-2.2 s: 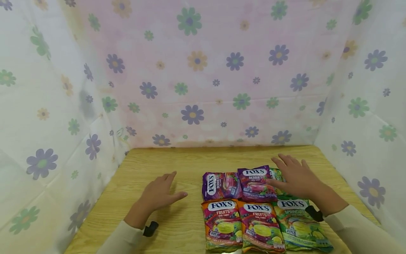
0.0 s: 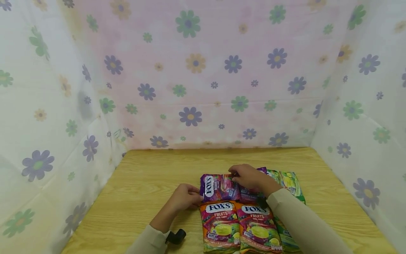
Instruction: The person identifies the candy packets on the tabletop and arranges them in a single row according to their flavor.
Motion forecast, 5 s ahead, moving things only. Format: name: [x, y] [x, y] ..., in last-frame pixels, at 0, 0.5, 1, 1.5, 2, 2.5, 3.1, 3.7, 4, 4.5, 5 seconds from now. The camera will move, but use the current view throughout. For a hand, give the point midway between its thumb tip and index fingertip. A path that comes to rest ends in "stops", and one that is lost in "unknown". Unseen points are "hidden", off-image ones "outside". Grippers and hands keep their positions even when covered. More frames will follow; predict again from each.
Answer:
purple Fox's Berries candy packet: [219, 188] [220, 187] [219, 186] [216, 181] [210, 176] [203, 172] [193, 169] [183, 169] [179, 171] [171, 172] [164, 172]
left hand: [199, 195] [200, 196] [198, 192] [194, 186] [186, 177] [179, 169] [170, 161] [163, 161] [159, 163] [151, 162] [142, 163]
right hand: [226, 174] [225, 175] [225, 174] [224, 173] [220, 169] [215, 167] [205, 168] [193, 172] [189, 176] [179, 178] [172, 180]

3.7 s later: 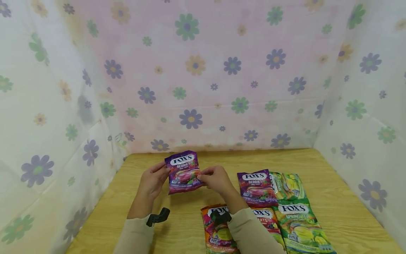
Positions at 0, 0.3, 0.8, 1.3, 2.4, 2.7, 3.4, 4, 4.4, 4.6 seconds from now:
purple Fox's Berries candy packet: [184, 172] [180, 174] [171, 175] [164, 176] [154, 179] stops
left hand: [163, 164] [160, 166] [152, 165] [142, 167] [128, 169] [128, 171] [127, 172] [133, 177] [142, 166] [148, 164]
right hand: [194, 175] [189, 179] [180, 181] [173, 183] [161, 190] [160, 191] [160, 190] [166, 187] [176, 179] [182, 175]

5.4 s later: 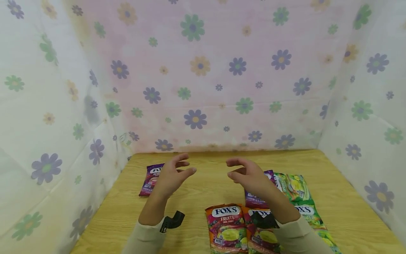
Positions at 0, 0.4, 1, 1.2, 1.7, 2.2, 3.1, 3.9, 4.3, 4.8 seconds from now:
purple Fox's Berries candy packet: [259, 192] [259, 192] [259, 192] [259, 192] [259, 192] [259, 192] [261, 189] [261, 189] [260, 186] [258, 182]
left hand: [189, 161] [204, 160] [227, 165] [231, 169] [233, 178] [238, 186] [240, 188] [241, 187] [240, 184] [238, 181]
right hand: [222, 168] [247, 166] [268, 164] [272, 164] [273, 172] [272, 180] [270, 185] [268, 185] [268, 182] [265, 178]

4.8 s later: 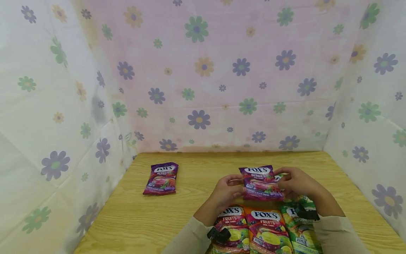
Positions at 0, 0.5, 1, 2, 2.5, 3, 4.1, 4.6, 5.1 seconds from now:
purple Fox's Berries candy packet: [261, 183] [258, 179] [254, 178] [245, 176] [236, 174] [231, 171] [215, 169] [207, 169] [200, 171]
left hand: [240, 182] [238, 176] [234, 174] [226, 171] [218, 171] [212, 168] [197, 166] [190, 167] [184, 168]
right hand: [268, 179] [267, 174] [263, 174] [254, 172] [244, 170] [239, 167] [224, 166] [215, 166] [208, 168]

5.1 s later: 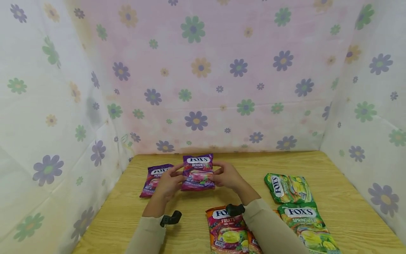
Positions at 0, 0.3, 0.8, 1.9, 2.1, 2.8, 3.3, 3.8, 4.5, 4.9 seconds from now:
purple Fox's Berries candy packet: [198, 173] [195, 175] [192, 175] [187, 179] [186, 179] [183, 181] stops
left hand: [182, 170] [179, 171] [176, 173] [170, 175] [169, 175] [165, 178] [164, 178] [164, 179] [167, 179] [171, 177]
right hand: [206, 170] [203, 172] [200, 174] [196, 180] [194, 181] [190, 182] [190, 183] [189, 184] [200, 187] [212, 190]

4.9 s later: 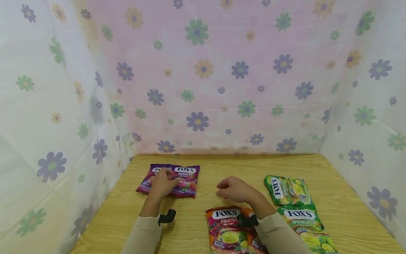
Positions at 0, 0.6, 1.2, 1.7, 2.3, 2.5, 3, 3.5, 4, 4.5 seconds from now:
orange-red Fox's Fruits candy packet: [226, 231] [226, 231] [226, 231] [226, 231] [226, 231] [226, 231] [228, 234] [228, 232] [223, 227] [221, 221]
left hand: [171, 177] [175, 180] [185, 194] [192, 206] [203, 212] [205, 212] [206, 213] [207, 213] [202, 202] [200, 197]
right hand: [212, 190] [220, 194] [229, 199] [235, 206] [234, 207] [235, 208] [234, 208] [232, 206] [230, 201] [228, 198]

